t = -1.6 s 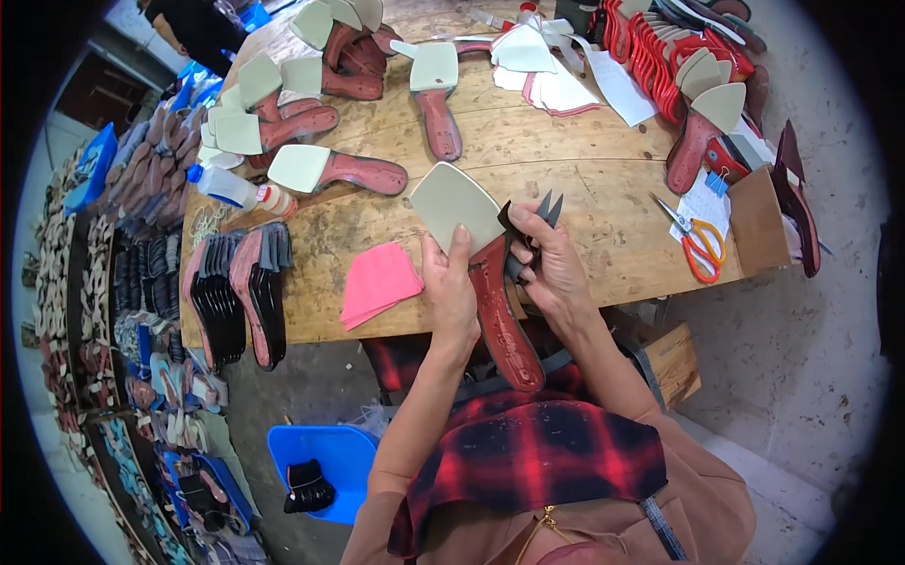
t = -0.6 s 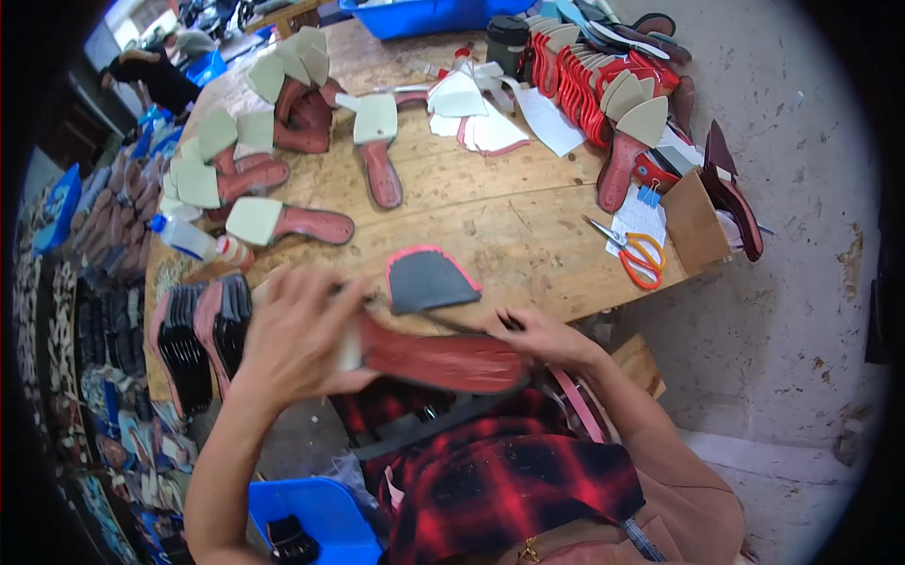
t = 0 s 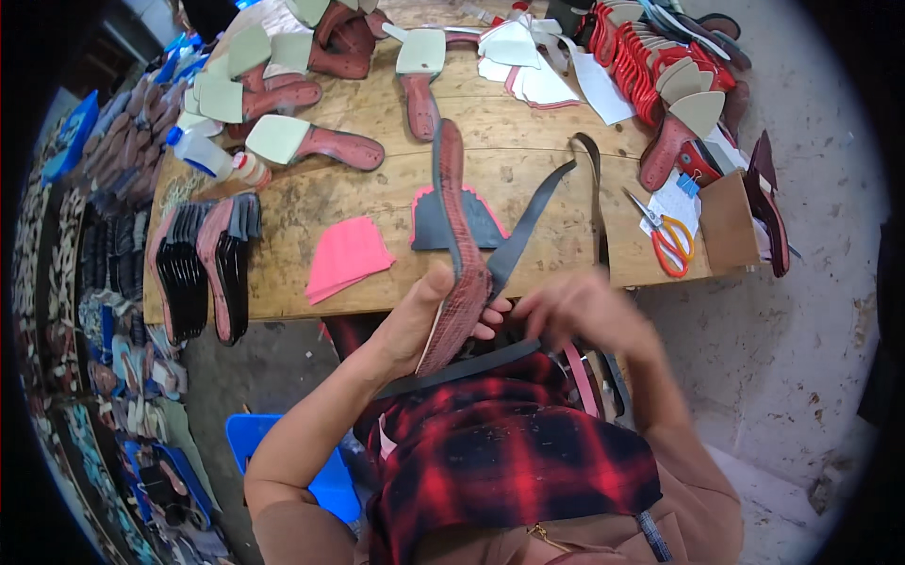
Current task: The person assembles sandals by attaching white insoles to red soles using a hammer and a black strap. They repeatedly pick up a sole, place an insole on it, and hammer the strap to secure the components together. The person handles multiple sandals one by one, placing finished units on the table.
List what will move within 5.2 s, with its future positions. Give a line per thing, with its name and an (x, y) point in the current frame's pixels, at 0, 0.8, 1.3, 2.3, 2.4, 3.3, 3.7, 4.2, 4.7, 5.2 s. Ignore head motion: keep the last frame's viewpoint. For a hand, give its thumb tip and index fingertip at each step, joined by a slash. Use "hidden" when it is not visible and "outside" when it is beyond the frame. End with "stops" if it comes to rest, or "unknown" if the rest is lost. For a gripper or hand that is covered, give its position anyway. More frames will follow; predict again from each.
red sole with white toe pad: (464, 268) (543, 360) (518, 313) (520, 348) (522, 352) (474, 319) (441, 251) (488, 283) (501, 298) (553, 241)
long black strap: (544, 195) (544, 213) (543, 208) (572, 203) (567, 202) (548, 220) (596, 252) (572, 208) (570, 282) (579, 211)
small black thread snips: (559, 285) (589, 296) hidden hidden hidden (584, 220) (608, 316) hidden hidden hidden
left hand: (456, 281)/(495, 289) (465, 424)/(499, 348) (479, 387)/(494, 321) (504, 346)/(502, 350) (510, 353)/(501, 358) (514, 370)/(508, 282) (501, 268)/(484, 191) (497, 181)/(490, 159) (492, 205)/(491, 191) (520, 263)/(504, 209)
right hand: (542, 290)/(532, 316) (573, 312)/(557, 310) (561, 283)/(537, 290) (583, 245)/(564, 263) (577, 243)/(563, 263) (564, 189)/(542, 202) (564, 289)/(541, 282) (541, 219)/(531, 204) (571, 315)/(535, 284) (585, 292)/(588, 204)

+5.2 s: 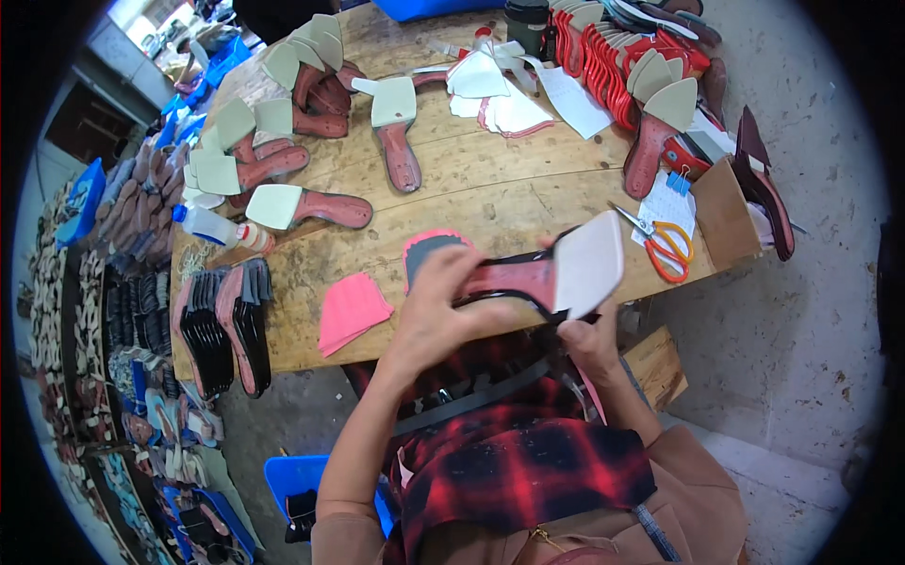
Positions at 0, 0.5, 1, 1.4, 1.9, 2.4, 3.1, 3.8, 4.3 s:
red sole with white toe pad: (530, 278) (450, 308) (517, 312) (544, 355) (521, 337) (500, 352) (492, 343) (460, 348) (374, 273)
long black strap: (554, 243) (569, 178) (541, 220) (542, 222) (536, 221) (512, 247) (536, 226) stops
left hand: (502, 303)/(483, 251) (471, 389)/(458, 313) (531, 374)/(507, 316) (531, 410)/(518, 344) (526, 384)/(514, 305) (494, 387)/(494, 316) (487, 354)/(480, 310) (443, 318)/(446, 322) (334, 256)/(346, 244)
right hand: (556, 329)/(564, 234) (633, 79)/(609, 82) (551, 285)/(520, 300) (550, 261)/(562, 279) (568, 271)/(544, 283) (534, 318)/(516, 317) (539, 358)/(537, 294) (480, 295)/(471, 287) (434, 341)/(437, 345)

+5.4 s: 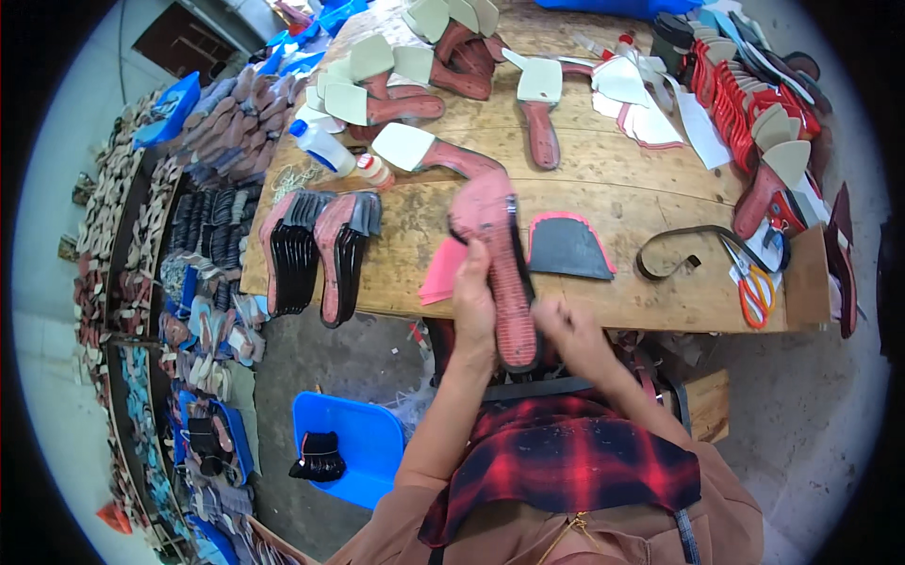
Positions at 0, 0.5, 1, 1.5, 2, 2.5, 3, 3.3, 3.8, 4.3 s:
red sole with white toe pad: (499, 266) (472, 298) (574, 332) (592, 305) (576, 299) (555, 295) (523, 294) (491, 319) (555, 332) (553, 330)
small black thread snips: hidden (585, 265) hidden hidden hidden hidden hidden (611, 299) stops
dark grey toe cover piece: (567, 249) (567, 249) (558, 248) (572, 251) (616, 193) (609, 241) (563, 299) (547, 306) (543, 286) (547, 292)
left hand: (469, 244)/(501, 233) (445, 307)/(478, 293) (573, 342)/(580, 335) (599, 322)/(586, 300) (580, 308)/(582, 294) (545, 278)/(557, 266) (546, 296)/(547, 288) (486, 311)/(483, 304) (554, 346)/(559, 331) (551, 340)/(553, 330)
right hand: (531, 313)/(538, 326) (583, 280)/(578, 254) (590, 281)/(578, 269) (582, 247)/(585, 249) (664, 200)/(654, 196) (633, 226)/(631, 233) (593, 316)/(592, 304) (593, 283)/(588, 295) (592, 282)/(585, 303) (596, 283)/(589, 305)

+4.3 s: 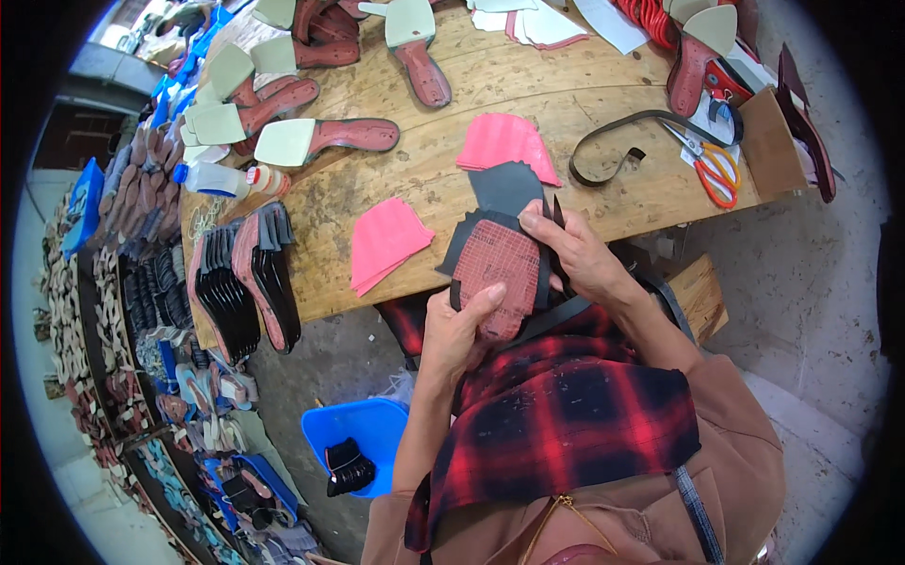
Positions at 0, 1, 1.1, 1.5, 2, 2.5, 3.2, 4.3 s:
red sole with white toe pad: (495, 280) (285, 225) (265, 232) (250, 258) (246, 272) stops
red sole with white toe pad: (414, 49) (414, 49) (414, 49) (414, 49) (407, 51) (384, 90) (530, 232) (573, 224)
long black strap: (633, 117) (633, 117) (633, 117) (633, 117) (619, 116) (645, 105) (635, 160) (626, 137)
small black thread snips: (552, 216) (655, 214) (655, 213) (662, 203) (671, 188) (680, 171) (583, 181) hidden
dark grey toe cover piece: (478, 237) (288, 193) (267, 198) (273, 225) hidden hidden hidden hidden
left hand: (498, 289)/(499, 276) (336, 281)/(302, 274) (310, 281)/(281, 277) (278, 271)/(242, 266) (418, 66)/(412, 76) (410, 133)/(390, 100) (534, 229)/(532, 220) (554, 295)/(519, 234)
right hand: (527, 212)/(529, 237) (630, 200)/(617, 208) (640, 200)/(628, 206) (639, 159)/(647, 146) (662, 169)/(664, 165) (659, 159)/(648, 152) (562, 167)/(563, 172) (637, 53)/(637, 46)

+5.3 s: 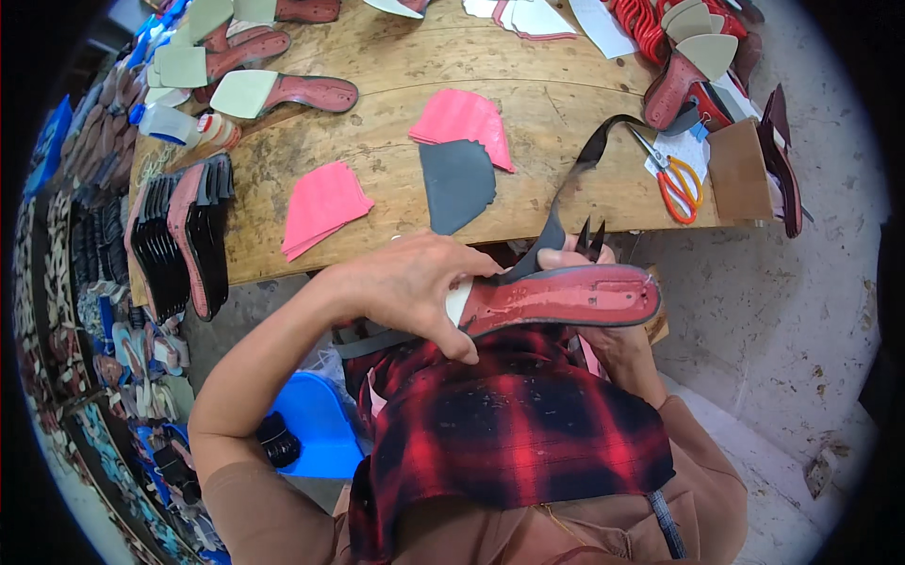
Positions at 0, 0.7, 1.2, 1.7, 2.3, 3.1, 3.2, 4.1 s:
red sole with white toe pad: (544, 299) (483, 235) (494, 275) (520, 297) (460, 233) (427, 203) (452, 164) (494, 242)
long black strap: (573, 181) (520, 140) (562, 163) (558, 154) (544, 140) (637, 207) (620, 189) (603, 210)
small black thread snips: (590, 243) (537, 218) (596, 226) (595, 195) (575, 173) (621, 273) hidden hidden
left hand: (462, 362)/(485, 275) (479, 301)/(473, 242) (512, 314)/(501, 254) (502, 305)/(494, 301) (533, 289)/(495, 185) (495, 217)/(474, 129) (516, 170)/(486, 91) (474, 127)/(472, 113)
right hand: (588, 256)/(547, 248) (552, 150)/(472, 165) (574, 209)/(557, 223) (584, 193)/(565, 209) (545, 153)/(511, 128) (579, 237)/(549, 236) (545, 206)/(527, 191) (549, 278)/(529, 235)

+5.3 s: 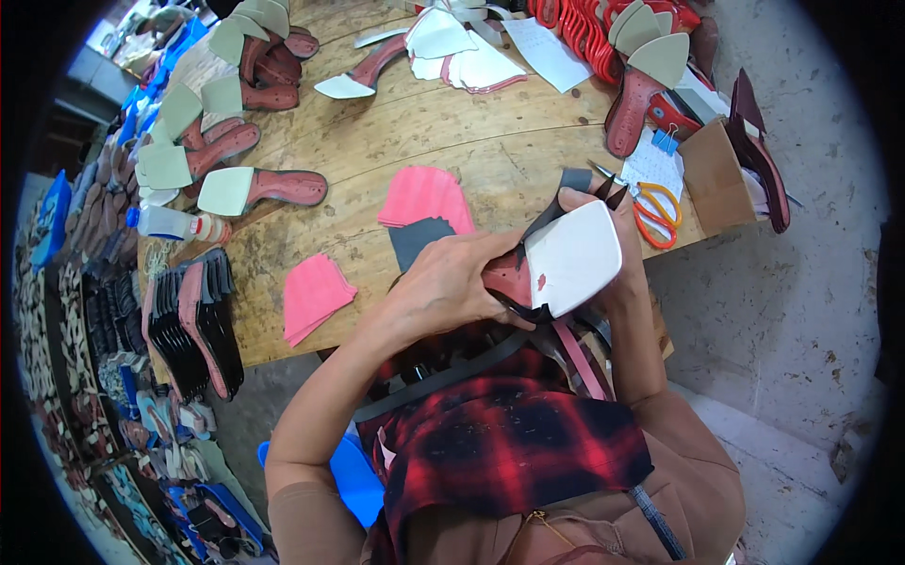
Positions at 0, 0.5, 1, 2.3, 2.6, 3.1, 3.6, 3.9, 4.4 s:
red sole with white toe pad: (544, 268) (488, 265) (497, 318) (381, 259) (317, 267) (362, 295) (372, 318) (282, 339) (400, 376)
long black strap: (566, 188) (474, 235) (501, 249) (538, 185) stops
small black thread snips: (611, 195) hidden hidden (433, 261) hidden hidden hidden hidden (465, 298)
dark grey toe cover piece: (420, 240) (420, 240) (420, 240) (420, 240) (420, 240) (420, 240) (420, 240) (412, 253) (429, 277)
left hand: (521, 323)/(518, 250) (480, 327)/(464, 245) (458, 364)/(477, 276) (347, 258)/(355, 261) (273, 255)/(291, 235) (330, 282)/(371, 256) (329, 300)/(361, 273) (254, 343)/(275, 305) (409, 407)/(391, 389)
right hand: (560, 191)/(562, 200) (527, 234)/(514, 272) (517, 266)/(483, 253) (396, 269)/(403, 274) (397, 333)/(403, 329) (370, 262)/(372, 275) (366, 288)/(372, 302) (399, 288)/(419, 280) (463, 305)/(461, 286)

